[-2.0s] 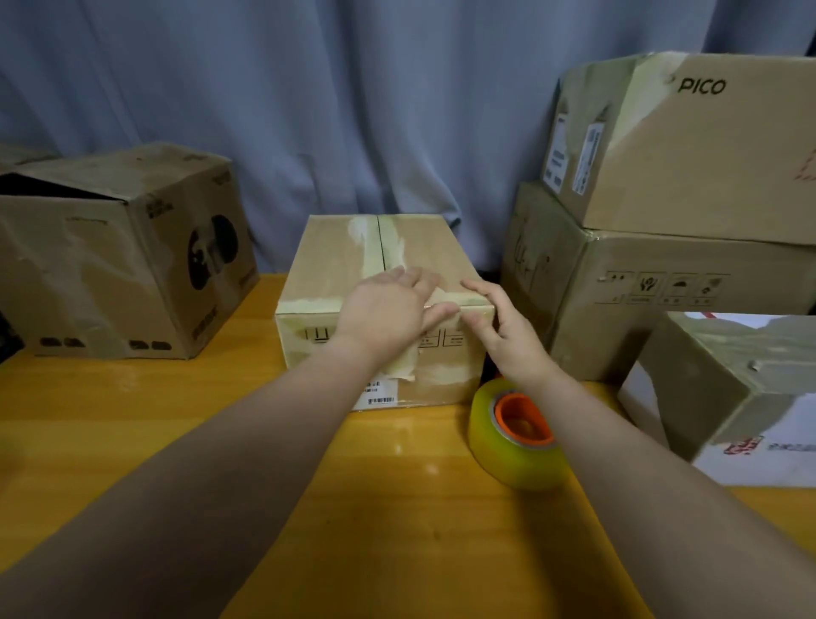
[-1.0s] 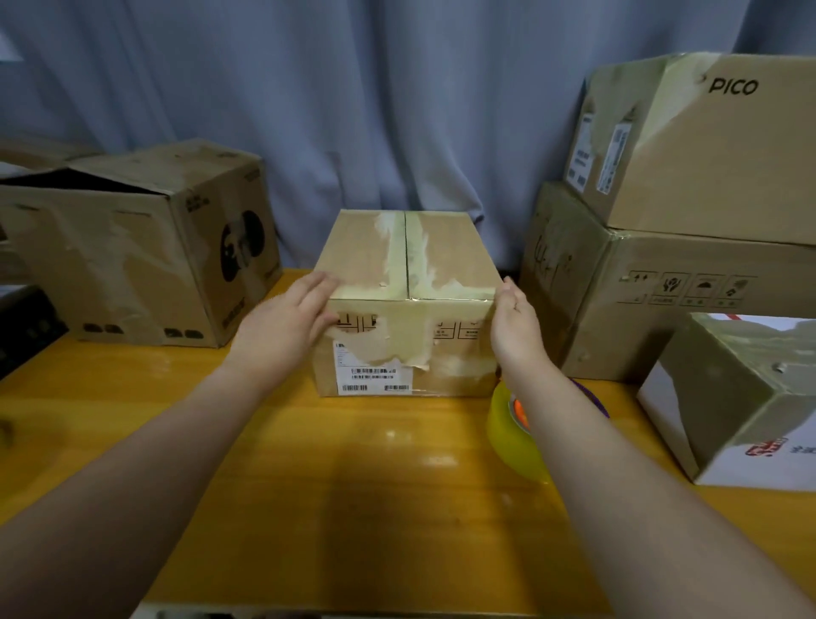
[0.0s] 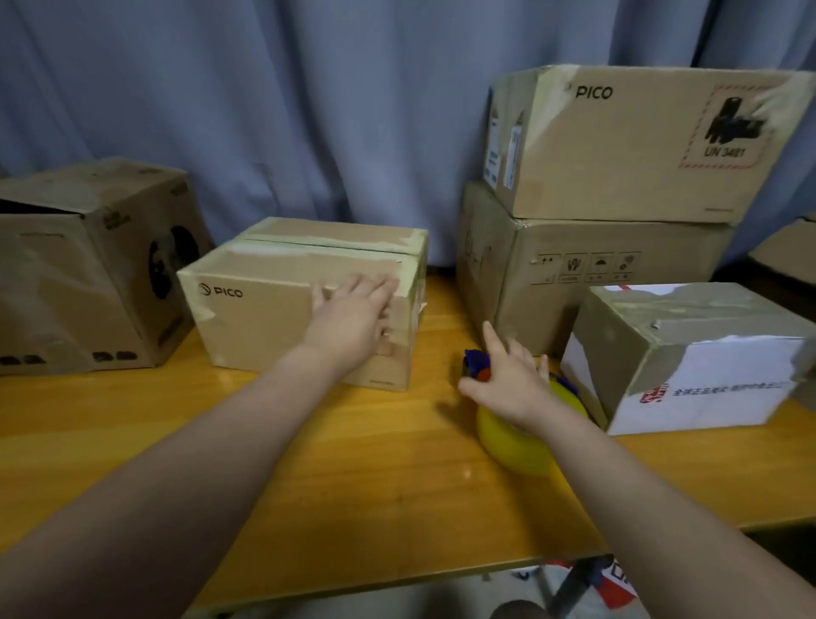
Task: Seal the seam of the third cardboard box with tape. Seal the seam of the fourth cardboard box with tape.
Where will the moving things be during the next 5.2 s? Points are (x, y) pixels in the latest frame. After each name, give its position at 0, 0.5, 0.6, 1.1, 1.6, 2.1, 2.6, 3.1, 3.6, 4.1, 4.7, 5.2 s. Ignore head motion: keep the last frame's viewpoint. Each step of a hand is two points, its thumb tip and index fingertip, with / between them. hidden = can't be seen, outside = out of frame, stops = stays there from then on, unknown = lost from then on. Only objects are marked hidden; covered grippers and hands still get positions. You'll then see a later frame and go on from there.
small light PICO cardboard box: (310, 296) (343, 291) (346, 288) (389, 262) (389, 249) stops
brown cardboard box with black print: (92, 265) (92, 265) (92, 265) (92, 265) (92, 265) (98, 269) (155, 285) (139, 327) (320, 343) (309, 320) (306, 311) (317, 312)
blue and orange tape dispenser with yellow roll: (520, 424) (520, 424) (520, 424) (520, 424) (520, 424) (520, 424) (520, 424) (520, 424) (520, 424) (520, 424) (515, 338) (313, 121)
left hand: (385, 311)/(395, 268) (275, 288)/(271, 253) (273, 283)/(269, 252) (312, 277)/(318, 246) (127, 193)/(120, 189) (12, 192)/outside outside/(15, 208) outside/(117, 258) (365, 348)/(412, 264) (453, 252)/(427, 214) (428, 246)/(422, 223) (224, 209)/(247, 218)
right hand: (458, 378)/(487, 316) (392, 291)/(385, 258) (402, 286)/(405, 266) (415, 277)/(424, 245) (270, 235)/(273, 206) (73, 201)/(102, 205) (171, 214)/(233, 206) (195, 218)/(233, 210) (384, 236)/(393, 215) (521, 384)/(543, 349) (536, 327)/(548, 299) (327, 118)/(346, 147)

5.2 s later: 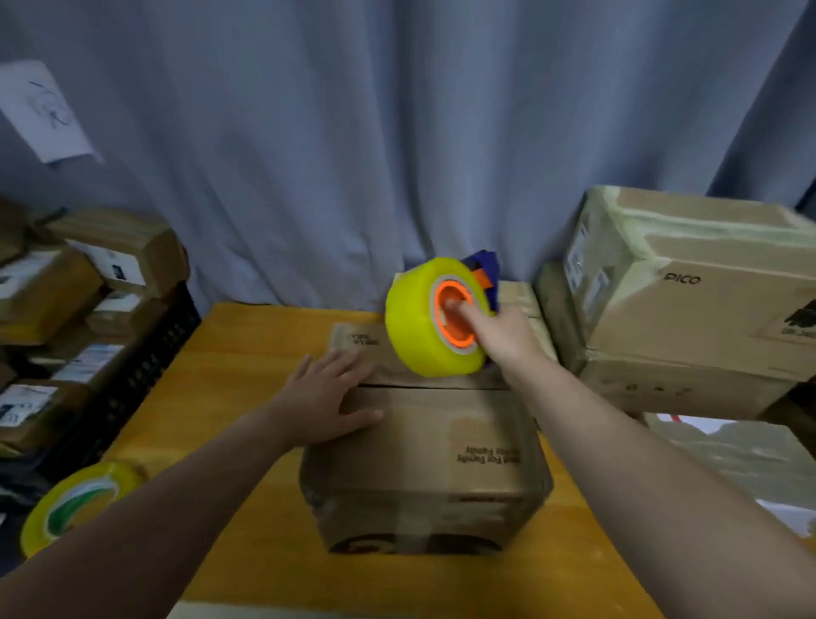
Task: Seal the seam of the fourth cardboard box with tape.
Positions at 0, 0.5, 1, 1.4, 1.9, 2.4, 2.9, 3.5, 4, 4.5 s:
blue and orange tape dispenser with yellow roll: (441, 314) (380, 314) (426, 331) (433, 356) (435, 355) (383, 322) (430, 361) (419, 361) (444, 361) (448, 344)
left hand: (386, 416)/(376, 355) (340, 492)/(366, 380) (338, 476)/(369, 373) (342, 339)/(364, 356) (378, 333)/(387, 338) (308, 290)/(310, 300) (297, 345)/(256, 369) (324, 371)/(302, 405) (335, 343)/(339, 355) (373, 484)/(357, 359)
right hand: (449, 299)/(460, 319) (393, 303)/(399, 316) (435, 334)/(427, 264) (443, 355)/(425, 290) (439, 363)/(425, 288) (382, 326)/(354, 261) (401, 361)/(374, 329) (360, 354)/(384, 347) (392, 343)/(394, 311) (398, 315)/(400, 321)

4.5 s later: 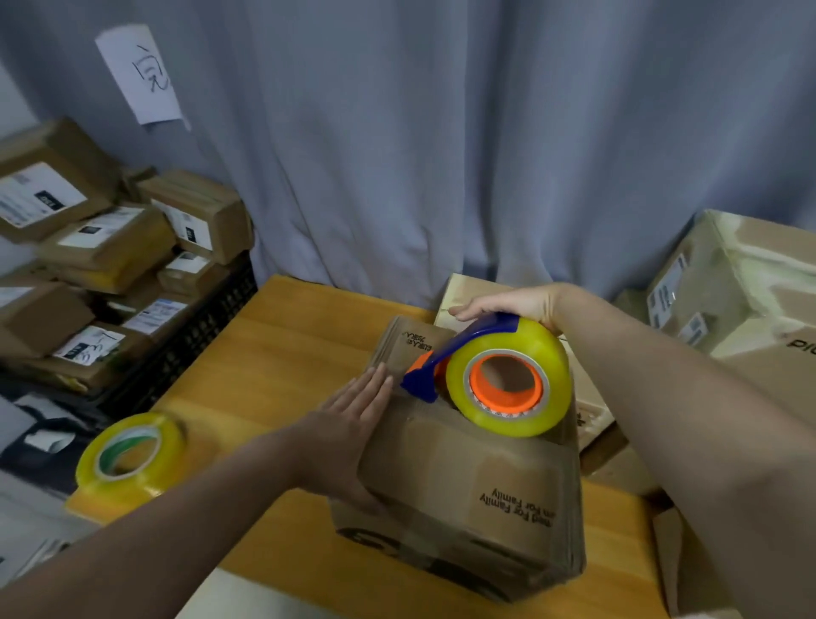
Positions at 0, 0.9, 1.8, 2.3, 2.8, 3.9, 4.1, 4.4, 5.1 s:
brown cardboard box with black print: (462, 466) (456, 473) (458, 464) (462, 459) (451, 454) (443, 446) (382, 425) (353, 409) (358, 417)
blue and orange tape dispenser with yellow roll: (497, 373) (489, 404) (624, 457) (616, 434) (610, 454) (658, 496) (564, 472) (550, 458) (558, 503)
left hand: (390, 512)/(395, 370) (415, 448)/(400, 362) (488, 445)/(455, 375) (501, 447)/(481, 379) (504, 441)/(483, 389) (573, 504)/(543, 413) (489, 468)/(482, 391) (449, 430)/(454, 372) (458, 419)/(453, 371)
right hand: (447, 334)/(448, 334) (444, 400)/(423, 358) (560, 424)/(544, 369) (545, 403)/(578, 420) (533, 392)/(565, 387) (630, 493)/(578, 424) (543, 470)/(501, 401) (535, 461)/(503, 389) (516, 486)/(502, 446)

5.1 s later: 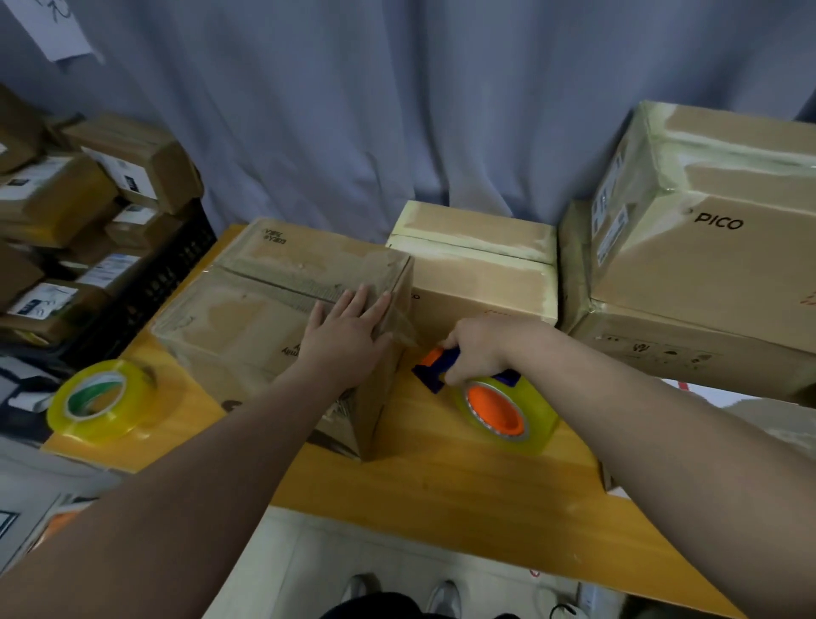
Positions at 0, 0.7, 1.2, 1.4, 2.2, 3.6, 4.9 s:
brown cardboard box with black print: (291, 329) (287, 325) (290, 324) (288, 325) (288, 323) (262, 330) (287, 269)
blue and orange tape dispenser with yellow roll: (495, 398) (478, 431) stops
left hand: (392, 326)/(388, 284) (392, 326)/(386, 284) (394, 324)/(387, 284) (394, 326)/(387, 285) (379, 343)/(379, 283) (270, 253)/(235, 227) (320, 316)/(326, 272)
right hand: (446, 380)/(440, 351) (484, 402)/(487, 394) (429, 307)/(422, 306) (404, 303)/(398, 322) (381, 337)/(404, 339) (309, 292)/(325, 261) (486, 430)/(509, 385)

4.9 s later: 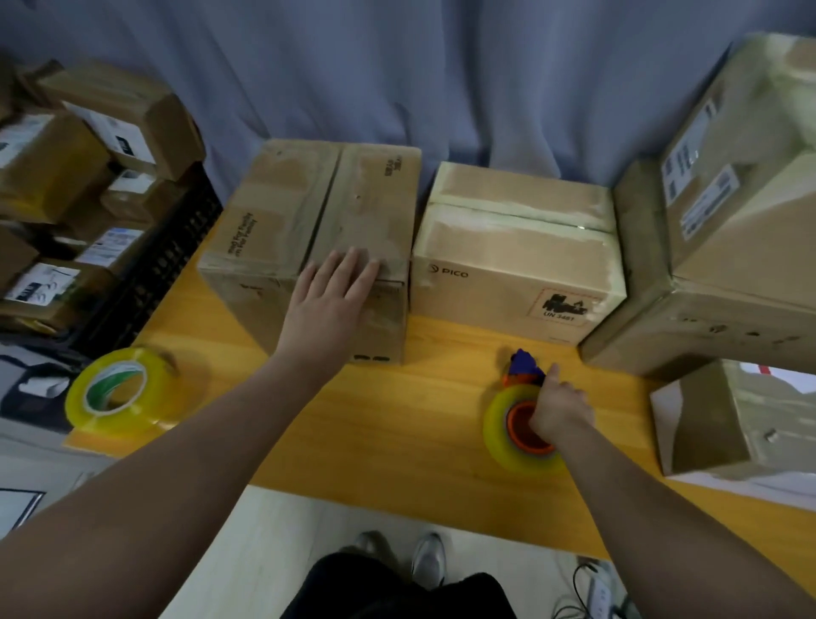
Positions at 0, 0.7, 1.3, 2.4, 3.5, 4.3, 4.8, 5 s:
brown cardboard box with black print: (319, 245) (316, 230) (316, 230) (316, 230) (316, 230) (316, 230) (313, 234) (302, 231)
blue and orange tape dispenser with yellow roll: (525, 419) (388, 320) (277, 315) (267, 228) stops
left hand: (366, 301)/(371, 250) (318, 178)/(328, 262) (234, 250)/(227, 267) (160, 212)/(130, 241) (224, 251)/(210, 282) (193, 255)/(219, 253) (242, 280)/(239, 203) (226, 251)/(239, 214)
right hand: (538, 415)/(560, 367) (390, 329)/(407, 273) (276, 339)/(263, 232) (249, 208)/(213, 188) (246, 218)/(223, 199) (244, 223)/(221, 195) (243, 219)/(224, 199) (245, 216)/(222, 200)

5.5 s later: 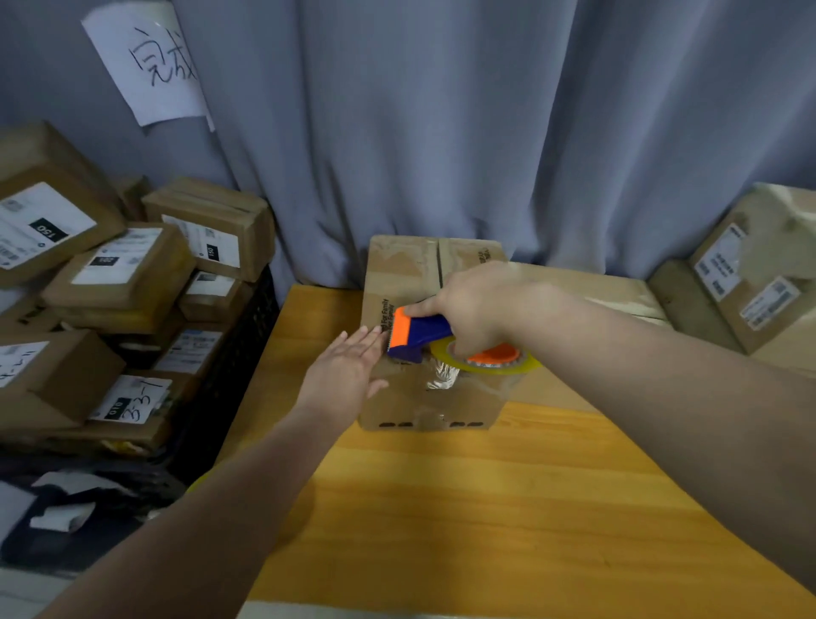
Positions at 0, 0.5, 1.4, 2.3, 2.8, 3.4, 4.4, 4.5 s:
brown cardboard box with black print: (433, 334) (457, 337) (412, 324) (416, 323) (418, 319) (448, 328) (474, 333) (474, 333)
blue and orange tape dispenser with yellow roll: (462, 342) (542, 350) (449, 345) (532, 357) (536, 366) (630, 363) (656, 371) (646, 372)
left hand: (390, 370)/(389, 318) (388, 364)/(389, 321) (391, 364)/(394, 314) (433, 364)/(439, 318) (446, 363)/(454, 316) (447, 368)/(457, 324) (498, 355)/(487, 318) (496, 355)/(487, 318)
right hand: (443, 338)/(393, 298) (524, 343)/(470, 311) (450, 335)/(425, 315) (513, 347)/(467, 320) (513, 353)/(470, 311) (598, 359)/(556, 304) (653, 386)/(623, 333) (647, 382)/(611, 334)

